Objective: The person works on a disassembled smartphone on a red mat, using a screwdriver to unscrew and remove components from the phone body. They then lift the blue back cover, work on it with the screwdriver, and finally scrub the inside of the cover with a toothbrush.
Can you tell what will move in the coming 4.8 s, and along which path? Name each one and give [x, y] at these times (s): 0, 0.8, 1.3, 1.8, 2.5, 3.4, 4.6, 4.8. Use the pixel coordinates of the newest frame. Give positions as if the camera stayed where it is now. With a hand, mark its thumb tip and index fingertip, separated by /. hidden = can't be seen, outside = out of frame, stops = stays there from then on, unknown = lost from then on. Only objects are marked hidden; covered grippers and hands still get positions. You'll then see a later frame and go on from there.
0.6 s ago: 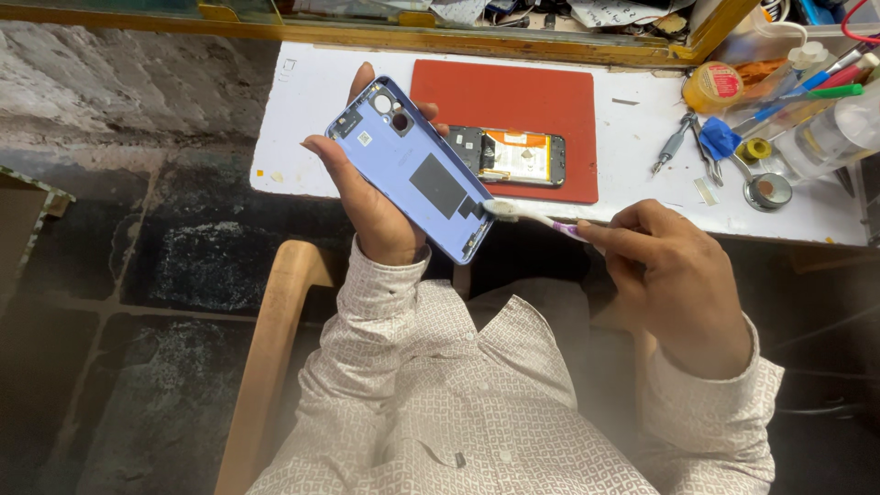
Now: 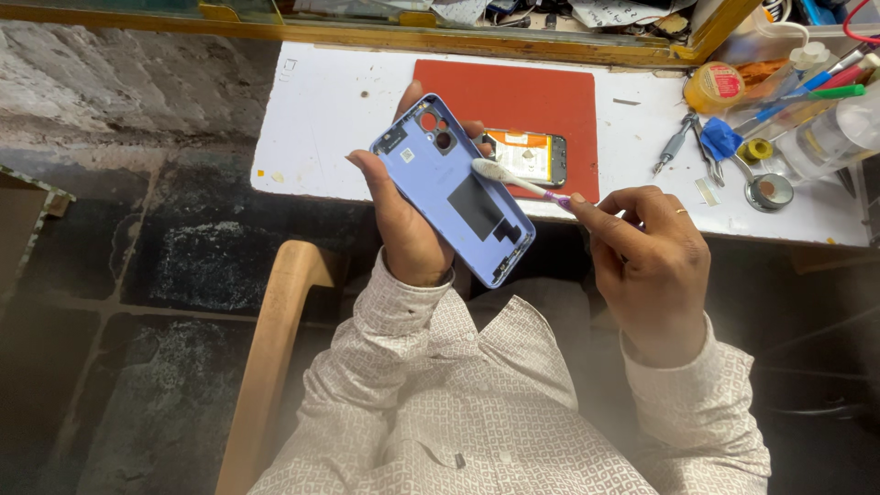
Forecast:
blue phone back cover: [452, 190] [504, 215] [502, 211] [497, 203] [492, 207] [482, 201] [485, 190] [528, 205]
white and purple toothbrush: [542, 193] [551, 166] [539, 171] [517, 185] [488, 213] [541, 200] [608, 183] [617, 192]
left hand: [350, 158]/[421, 90] [404, 165]/[484, 112] [404, 165]/[483, 107] [402, 169]/[479, 104] [398, 169]/[478, 110] [383, 166]/[457, 102] [380, 152]/[447, 120] [438, 159]/[493, 148]
right hand: [596, 227]/[574, 200] [592, 219]/[575, 183] [573, 234]/[559, 192] [548, 248]/[528, 210] [543, 257]/[519, 218] [590, 248]/[566, 219] [572, 239]/[579, 191] [566, 236]/[571, 211]

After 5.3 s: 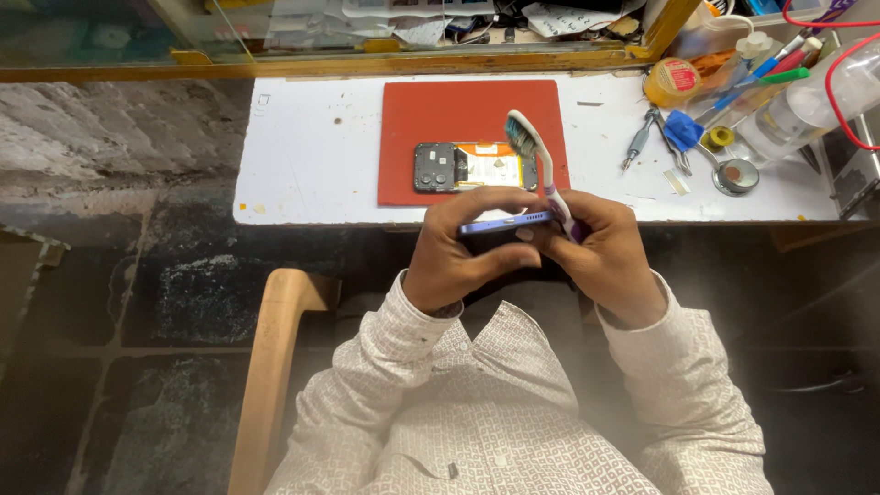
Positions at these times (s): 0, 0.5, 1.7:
blue phone back cover: [505, 223] [478, 209] [482, 227]
white and purple toothbrush: [549, 183] [603, 170] [591, 203]
left hand: [523, 254]/[523, 200] [501, 220]/[505, 196] [504, 240]/[503, 218]
right hand: [531, 235]/[529, 214] [593, 186]/[583, 158] [583, 205]/[586, 179]

